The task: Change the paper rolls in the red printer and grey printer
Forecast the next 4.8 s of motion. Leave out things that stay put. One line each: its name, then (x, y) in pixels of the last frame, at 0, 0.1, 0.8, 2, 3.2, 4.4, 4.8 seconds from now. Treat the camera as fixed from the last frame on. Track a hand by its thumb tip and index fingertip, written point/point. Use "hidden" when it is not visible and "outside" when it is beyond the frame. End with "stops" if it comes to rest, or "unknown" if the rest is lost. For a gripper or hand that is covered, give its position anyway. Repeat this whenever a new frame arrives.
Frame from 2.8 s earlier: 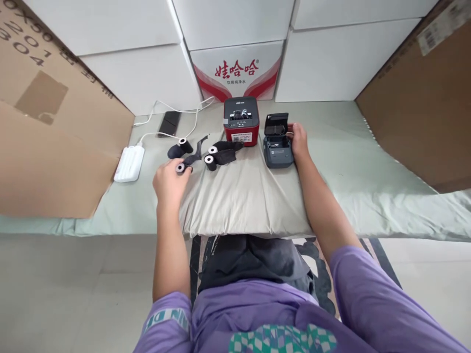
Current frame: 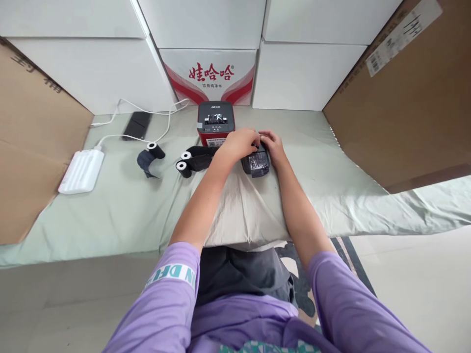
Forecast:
grey portable printer: (255, 159) (255, 158) (255, 157) (256, 156) (258, 142) (268, 143) (268, 143)
red printer: (216, 124) (216, 124) (216, 124) (216, 124) (216, 124) (229, 143) (230, 152)
left hand: (253, 148)/(258, 147) (250, 149)/(254, 142) (250, 151)/(248, 144) (241, 155)/(242, 147) (232, 150)/(235, 147) (228, 160)/(215, 149) (213, 155)/(210, 148)
right hand: (260, 136)/(259, 134) (258, 143)/(255, 137) (260, 150)/(253, 135) (261, 144)/(257, 134) (251, 150)/(266, 129) (237, 164)/(243, 143) (215, 209)/(208, 198)

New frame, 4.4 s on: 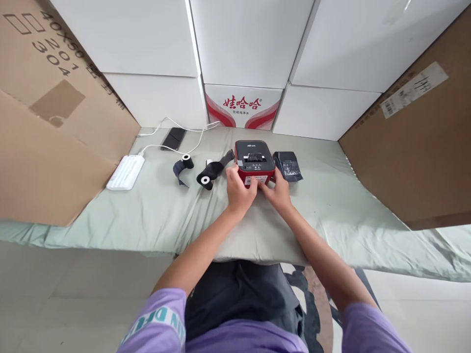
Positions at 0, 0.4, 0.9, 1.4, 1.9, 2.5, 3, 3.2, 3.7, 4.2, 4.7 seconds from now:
thin black paper roll with hollow core: hidden hidden hidden (255, 166) (255, 166) (259, 147) (211, 195) (232, 199) stops
black paper roll with white end: (206, 181) (206, 181) (206, 181) (206, 181) (206, 181) (206, 181) (206, 181) (206, 181) (207, 180) (246, 156) (263, 161)
left hand: (252, 178)/(243, 167) (239, 172)/(237, 165) (240, 169)/(236, 149) (240, 167)/(239, 154) (246, 163)/(249, 162) (244, 155)/(244, 144) (187, 197)/(186, 190) (194, 191)/(195, 181) (206, 184)/(210, 178) (241, 160)/(246, 154) (261, 166)/(267, 164)
right hand: (259, 182)/(266, 164) (238, 221)/(235, 209) (197, 283)/(197, 279) (196, 284)/(196, 281) (197, 283)/(192, 279) (195, 280)/(195, 276) (194, 278)/(197, 276) (193, 278)/(197, 275) stops

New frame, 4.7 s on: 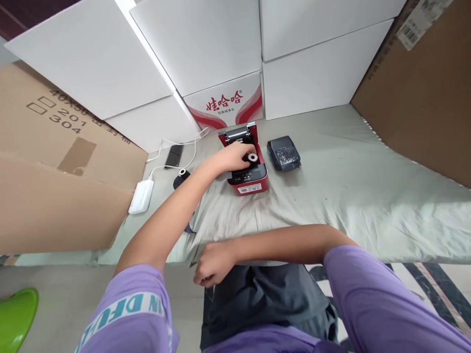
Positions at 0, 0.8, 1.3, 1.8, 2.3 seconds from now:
black paper roll with white end: (250, 157) (249, 161) (249, 164) (244, 167) hidden
left hand: (248, 163)/(256, 159) (246, 162)/(248, 160) (244, 170)/(254, 163) (237, 139)/(241, 138) (241, 174)/(241, 175)

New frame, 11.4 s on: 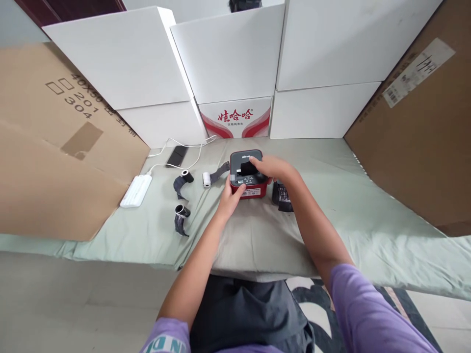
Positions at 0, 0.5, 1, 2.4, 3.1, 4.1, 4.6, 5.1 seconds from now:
grey portable printer: (281, 195) (281, 195) (280, 190) (272, 200) (268, 198) (275, 195) stops
red printer: (248, 175) (245, 164) stops
black paper roll with white end: hidden hidden hidden hidden (276, 191) (276, 191) (280, 188) (274, 174)
left hand: (244, 183)/(237, 169) (243, 171)/(233, 159) (259, 190)/(262, 182) (272, 205)/(268, 181) (269, 196)/(265, 173) (266, 190)/(272, 187) (276, 188)/(278, 188) (273, 174)/(276, 170)
right hand: (243, 158)/(254, 170) (254, 154)/(257, 164) (293, 165)/(288, 169) (286, 166)/(278, 172) (286, 170)/(279, 170) (284, 167)/(279, 168) (288, 165)/(280, 169) (289, 164)/(280, 168)

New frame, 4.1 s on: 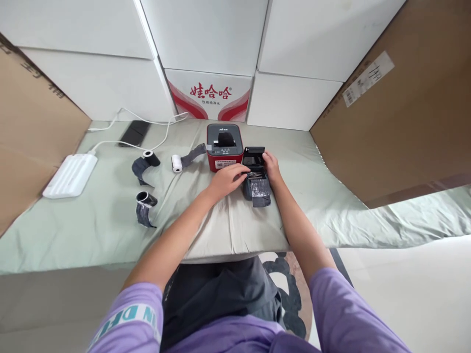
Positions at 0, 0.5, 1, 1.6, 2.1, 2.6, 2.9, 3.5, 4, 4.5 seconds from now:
black paper roll with white end: (255, 175) (258, 172) (256, 156) (102, 179) (105, 200) (113, 196) stops
black paper roll with grey tail: (151, 158) (151, 158) (151, 158) (151, 158) (151, 158) (151, 158) (153, 158) (219, 147) (258, 174) (255, 173)
left hand: (246, 173)/(251, 170) (254, 173)/(256, 172) (254, 157)/(257, 152) (112, 187)/(97, 177) (106, 209)/(103, 194) (137, 165)/(133, 146) (156, 164)/(161, 156) (218, 155)/(212, 142) (257, 178)/(257, 171) (253, 175)/(254, 170)

